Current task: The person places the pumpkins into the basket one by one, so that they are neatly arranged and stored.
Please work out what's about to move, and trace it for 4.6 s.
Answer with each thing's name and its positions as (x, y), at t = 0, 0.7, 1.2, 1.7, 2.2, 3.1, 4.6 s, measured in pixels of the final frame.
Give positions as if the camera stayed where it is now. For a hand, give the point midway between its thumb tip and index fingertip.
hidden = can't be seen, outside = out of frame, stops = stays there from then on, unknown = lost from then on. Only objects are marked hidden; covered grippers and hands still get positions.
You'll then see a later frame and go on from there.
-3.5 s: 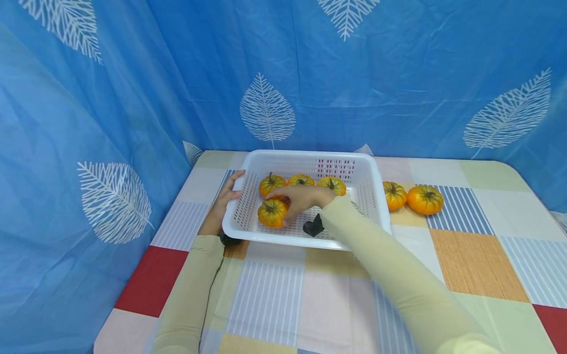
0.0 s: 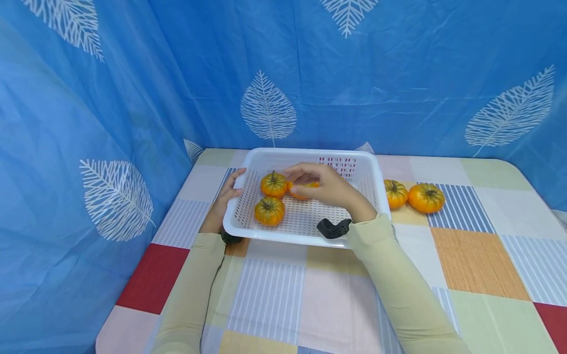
right hand: (289, 183) (306, 181) (324, 189) (357, 196) (384, 194) (415, 182) (441, 184)

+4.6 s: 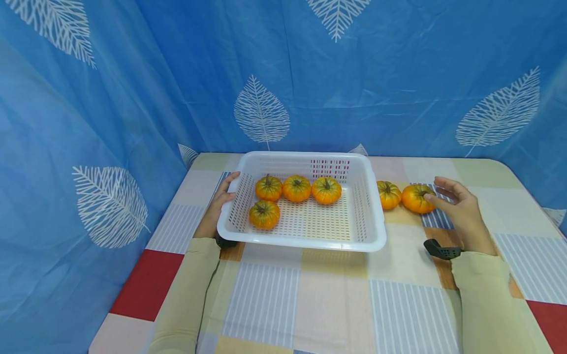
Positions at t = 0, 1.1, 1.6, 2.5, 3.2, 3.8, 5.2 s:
small orange pumpkin: (418, 199) (419, 199) (420, 199) (421, 191) (417, 184) (409, 181) (382, 187)
right hand: (433, 184) (429, 194) (430, 194) (432, 186) (430, 178) (421, 177) (394, 184)

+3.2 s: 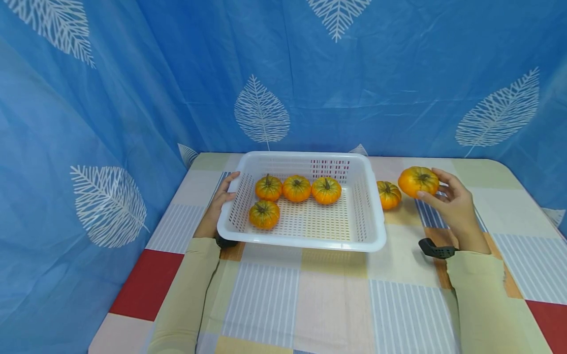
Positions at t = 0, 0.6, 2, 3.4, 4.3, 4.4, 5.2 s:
small orange pumpkin: (418, 183) (410, 180) (384, 185) (365, 198) (335, 197) (330, 197) (306, 200)
right hand: (430, 178) (421, 177) (394, 184) (374, 197) (340, 193) (336, 194) (312, 195)

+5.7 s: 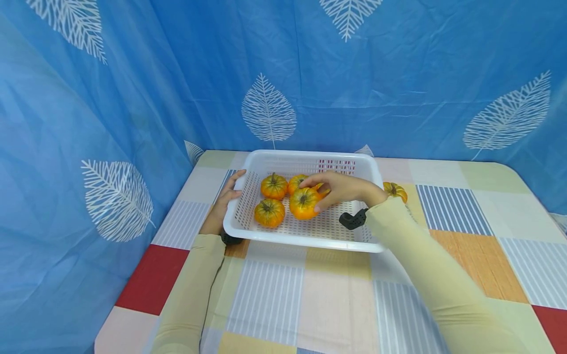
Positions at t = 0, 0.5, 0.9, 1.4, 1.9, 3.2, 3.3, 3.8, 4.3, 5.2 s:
small orange pumpkin: (305, 204) (300, 210) (301, 214) stops
right hand: (309, 198) (303, 204) (305, 210) (304, 211) (304, 211) (309, 191) (311, 188) (321, 169) (330, 172) (377, 181)

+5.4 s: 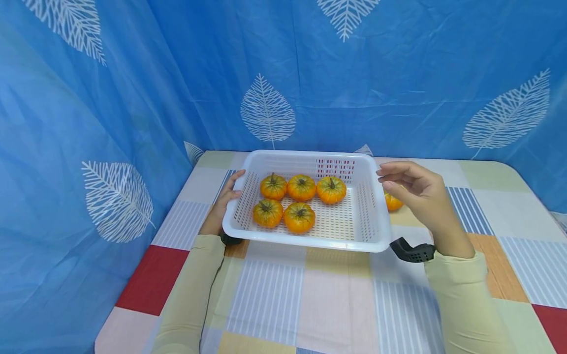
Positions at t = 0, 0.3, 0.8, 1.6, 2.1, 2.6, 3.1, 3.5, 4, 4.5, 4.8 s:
small orange pumpkin: (392, 199) (392, 199) (392, 199) (392, 199) (393, 196) (395, 196) (397, 191) (400, 186) (402, 181) (399, 177) (393, 178)
right hand: (387, 177) (398, 176) (404, 175) (403, 188) (400, 193) (401, 194) (406, 189) (412, 185) (413, 179) (411, 175) (406, 177)

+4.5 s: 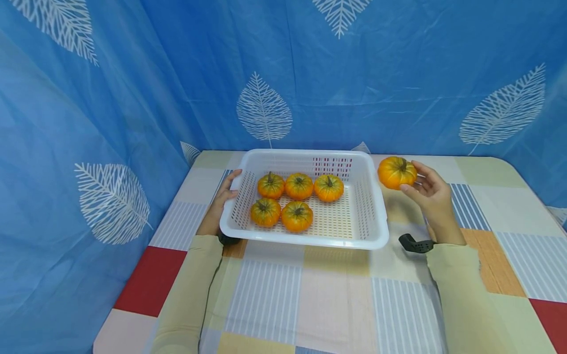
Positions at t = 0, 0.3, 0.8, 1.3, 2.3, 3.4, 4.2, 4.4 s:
small orange pumpkin: (397, 173) (390, 174) (382, 178) (371, 188) (350, 194) (334, 208) (328, 217) (329, 218)
right hand: (409, 172) (404, 174) (395, 178) (384, 187) (358, 188) (339, 202) (332, 212) (333, 212)

